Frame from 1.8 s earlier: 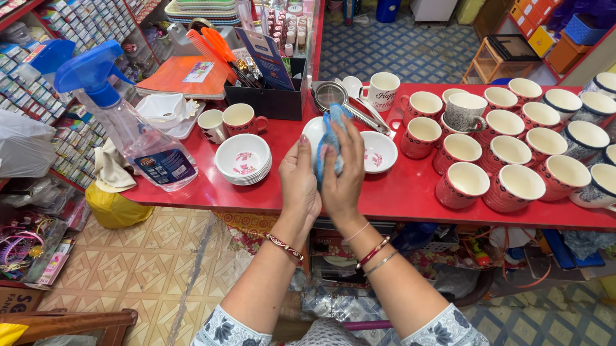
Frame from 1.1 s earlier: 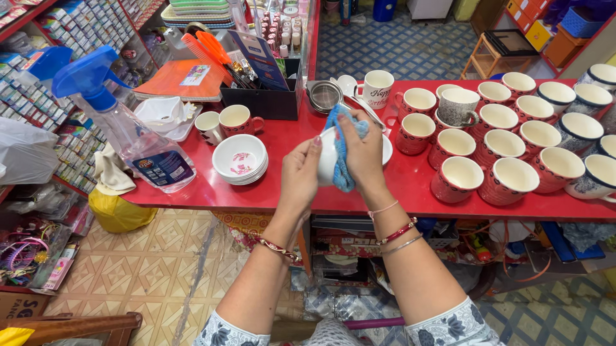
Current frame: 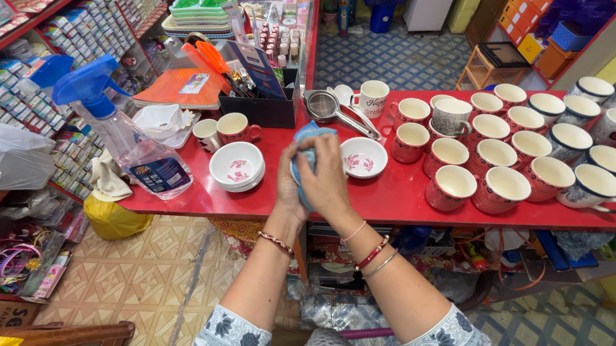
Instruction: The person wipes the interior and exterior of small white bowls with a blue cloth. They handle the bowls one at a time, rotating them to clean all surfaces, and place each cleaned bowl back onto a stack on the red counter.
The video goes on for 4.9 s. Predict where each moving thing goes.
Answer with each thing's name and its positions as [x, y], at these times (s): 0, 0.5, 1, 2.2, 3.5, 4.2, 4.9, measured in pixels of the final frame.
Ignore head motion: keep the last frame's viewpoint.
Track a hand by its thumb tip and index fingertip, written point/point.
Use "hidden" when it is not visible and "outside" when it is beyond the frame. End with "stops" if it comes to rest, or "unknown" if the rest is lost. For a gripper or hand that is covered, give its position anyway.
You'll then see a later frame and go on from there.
blue cloth: [306, 159] [297, 163] [298, 189] [321, 163] [315, 167] [317, 166] [331, 169]
small white floral bowl: [306, 159] [304, 159] [304, 154] [309, 152] [311, 169] [317, 175] [325, 155]
left hand: [290, 143]/[315, 145] [284, 133]/[299, 140] [283, 140]/[295, 144] [298, 145]/[303, 131] [298, 159]/[307, 145] [302, 167]/[309, 157] [304, 155]/[316, 133]
right hand: [300, 157]/[306, 150] [308, 173]/[298, 167] [300, 175]/[294, 169] [325, 140]/[332, 135] [319, 151]/[321, 141] [321, 155]/[322, 145] [335, 145]/[343, 141]

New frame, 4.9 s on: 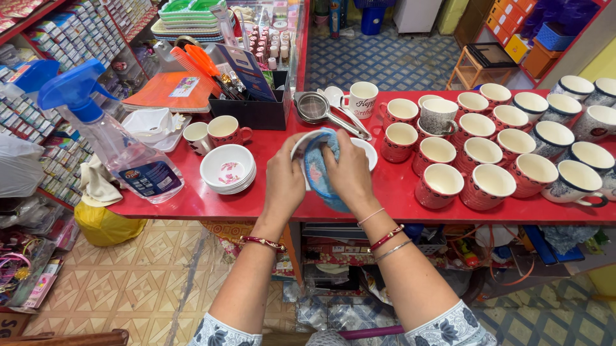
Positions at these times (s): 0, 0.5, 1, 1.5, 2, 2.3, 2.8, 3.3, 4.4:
blue cloth: [321, 171] [354, 186] [371, 196] [369, 196] [344, 180] [293, 178] [278, 180] [285, 140] [317, 171]
small white floral bowl: [314, 158] [350, 144] [365, 147] [365, 151] [351, 155] stops
small white floral bowl: [227, 166] [227, 166] [227, 166] [227, 166] [227, 166] [227, 166] [227, 166] [286, 160] [313, 163]
left hand: [293, 158]/[304, 136] [325, 149]/[317, 137] [335, 150]/[332, 135] [337, 153]/[331, 142] [304, 150]/[298, 136] [254, 175]/[243, 167] [241, 171]/[240, 166] [275, 138]/[279, 144] [303, 132]/[302, 158]
right hand: [323, 147]/[332, 143] [359, 159]/[372, 145] [374, 176]/[379, 151] [371, 179]/[379, 153] [348, 161]/[353, 147] [295, 160]/[299, 147] [279, 164]/[282, 152] [282, 143]/[283, 124] [326, 131]/[324, 150]

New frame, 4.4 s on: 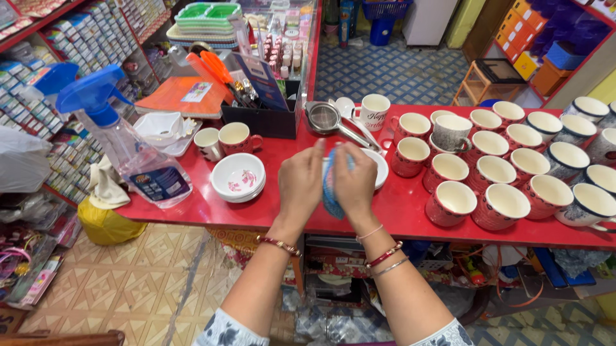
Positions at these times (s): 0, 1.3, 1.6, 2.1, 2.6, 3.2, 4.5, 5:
blue cloth: [331, 183] [337, 182] [343, 185] [326, 174] [335, 177] [347, 168] [322, 181] [325, 180]
small white floral bowl: [325, 173] [322, 175] [327, 176] [318, 161] [326, 171] [316, 170] [315, 183] [309, 176]
left hand: [319, 143]/[316, 168] [298, 142]/[316, 167] [319, 154]/[327, 168] [300, 151]/[323, 146] [312, 154]/[333, 158] [310, 176]/[322, 163] [302, 168]/[315, 161] [300, 172]/[307, 162]
right hand: [342, 143]/[339, 161] [345, 139]/[337, 147] [356, 142]/[345, 150] [338, 173]/[336, 142] [350, 150]/[348, 131] [368, 150]/[370, 145] [325, 164]/[319, 145] [325, 159]/[333, 154]

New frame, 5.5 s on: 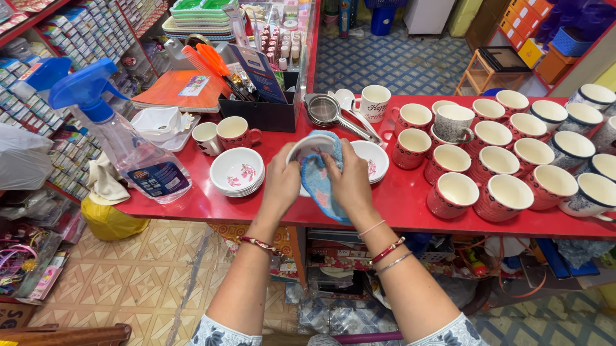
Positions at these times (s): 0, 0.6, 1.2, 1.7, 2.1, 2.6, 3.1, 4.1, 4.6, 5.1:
blue cloth: [320, 179] [319, 177] [321, 174] [323, 194] [355, 199] [381, 209] [387, 205] [291, 192] [296, 191] [309, 163]
small white floral bowl: [310, 161] [308, 166] [308, 169] [318, 146] [347, 142] [372, 153] [370, 162] stops
small white floral bowl: [237, 170] [237, 170] [237, 170] [237, 170] [237, 170] [237, 170] [237, 170] [237, 170] [237, 169] [260, 143]
left hand: [292, 159]/[302, 147] [295, 166]/[307, 155] [295, 165]/[308, 155] [295, 155]/[302, 135] [323, 138]/[319, 136] [342, 151]/[344, 144] [342, 157]/[338, 144] [255, 180]/[257, 185] [252, 176]/[251, 179] [238, 130]/[242, 132]
right hand: [321, 157]/[329, 151] [320, 156]/[328, 150] [324, 154]/[330, 145] [326, 160]/[336, 154] [363, 173]/[366, 150] [387, 188]/[395, 157] [396, 186]/[404, 159] [301, 178]/[312, 153] [307, 178]/[318, 155] [321, 154]/[337, 134]

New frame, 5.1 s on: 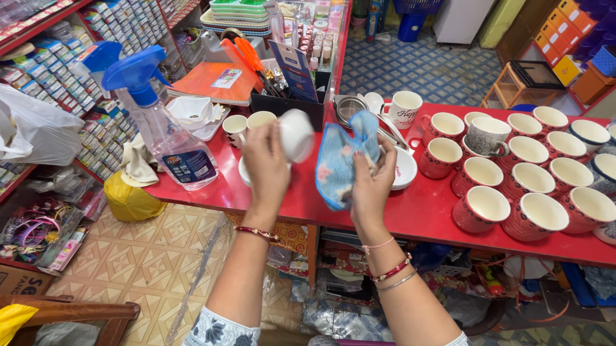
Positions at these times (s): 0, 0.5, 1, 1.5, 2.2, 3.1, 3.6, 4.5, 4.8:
blue cloth: [342, 161] [367, 164] [375, 171] [379, 160] [363, 187] [365, 189] [366, 163] [363, 169] [337, 174]
small white floral bowl: [292, 136] [364, 163] [369, 167] [366, 160] [356, 158] [351, 170] [350, 153] [349, 151] [323, 156]
left hand: [276, 121]/[279, 124] [359, 155]/[362, 154] [367, 155]/[371, 157] [350, 148]/[355, 163] [357, 152]/[360, 160] [357, 157]/[366, 165] [332, 150]/[352, 145] [333, 141]/[352, 144] [300, 128]/[333, 135]
right hand: [355, 152]/[373, 133] [384, 146]/[375, 122] [397, 135]/[386, 142] [397, 115]/[380, 129] [365, 132]/[365, 143] [361, 136]/[362, 146] [391, 132]/[377, 127] [380, 119]/[366, 121] [348, 144]/[345, 142]

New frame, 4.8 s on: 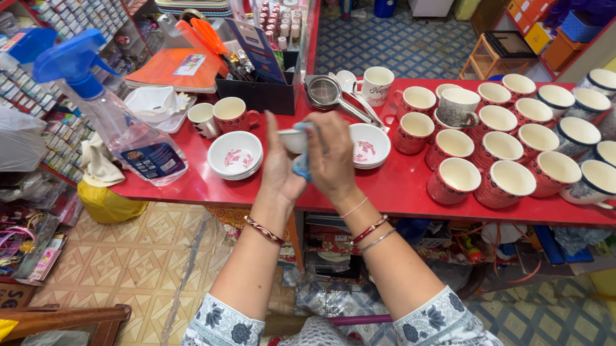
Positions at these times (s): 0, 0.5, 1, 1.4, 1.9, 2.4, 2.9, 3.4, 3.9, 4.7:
blue cloth: [302, 159] [276, 165] [345, 151] [351, 158] [346, 157] [350, 171] [329, 147] [324, 153] [326, 159] [327, 150]
small white floral bowl: [292, 141] [298, 129] [277, 142] [290, 144] [296, 135] [306, 146] [308, 153] [319, 143] [318, 158] [324, 131]
left hand: [264, 113]/[300, 119] [267, 103]/[288, 116] [269, 130]/[281, 128] [284, 129]/[295, 127] [283, 122]/[290, 121] [294, 137]/[305, 137] [299, 140]/[307, 131] [306, 131]/[316, 115] [305, 144]/[312, 139] [306, 128]/[316, 115]
right hand: [310, 126]/[309, 124] [271, 136]/[280, 127] [293, 160]/[286, 153] [297, 162]/[291, 157] [293, 155]/[285, 145] [306, 171]/[293, 162] [333, 147]/[334, 107] [327, 134]/[333, 124] [329, 140]/[331, 133] [335, 136]/[341, 133]

